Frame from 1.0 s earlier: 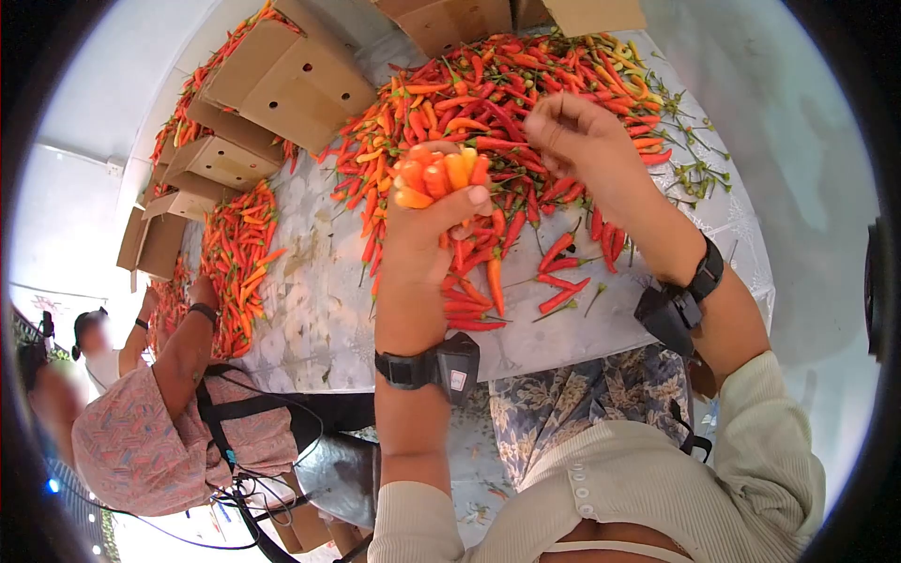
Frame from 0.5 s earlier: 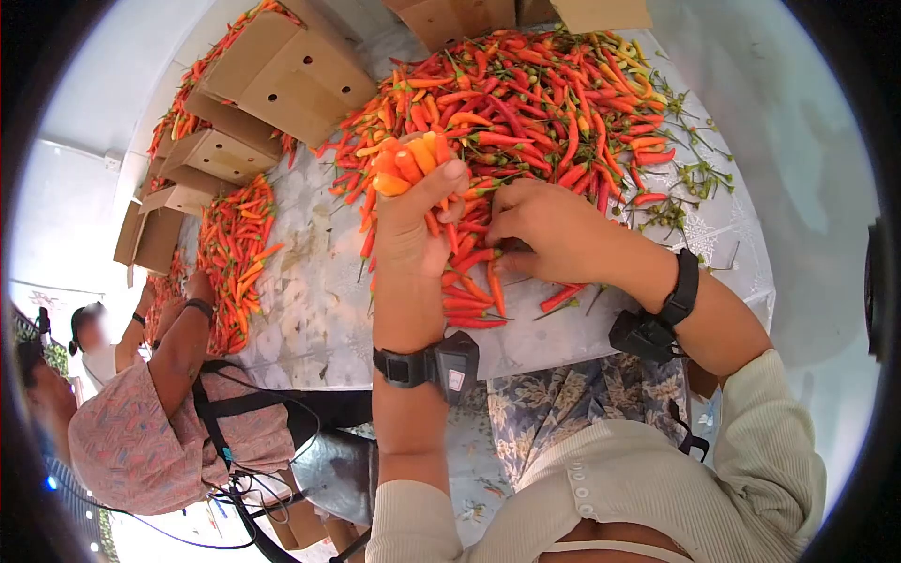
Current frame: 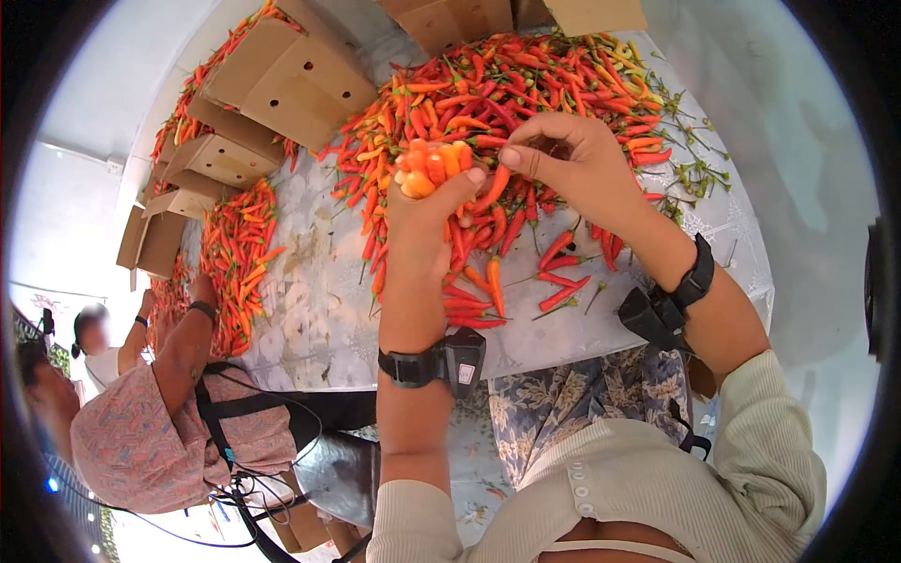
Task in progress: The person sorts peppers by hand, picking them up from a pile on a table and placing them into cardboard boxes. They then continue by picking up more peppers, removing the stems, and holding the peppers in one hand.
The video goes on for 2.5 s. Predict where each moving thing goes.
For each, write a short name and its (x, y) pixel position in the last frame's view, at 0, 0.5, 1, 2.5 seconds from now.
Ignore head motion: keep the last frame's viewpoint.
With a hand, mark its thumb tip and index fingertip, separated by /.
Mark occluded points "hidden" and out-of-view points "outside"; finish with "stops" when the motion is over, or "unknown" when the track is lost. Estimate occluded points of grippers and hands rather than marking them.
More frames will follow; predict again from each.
bunch of orange and red peppers: (432, 167) (468, 187) (465, 196) (422, 165)
curved red-orange pepper: (493, 190) (515, 187) (514, 197) (456, 151)
long orange pepper: (496, 286) (496, 286) (496, 286) (488, 209)
left hand: (478, 171)/(458, 151) (516, 213)/(495, 164) (514, 230)/(495, 174) (465, 167)/(440, 146)
right hand: (505, 156)/(511, 153) (510, 150)/(510, 169) (513, 150)/(506, 167) (508, 202)/(506, 184)

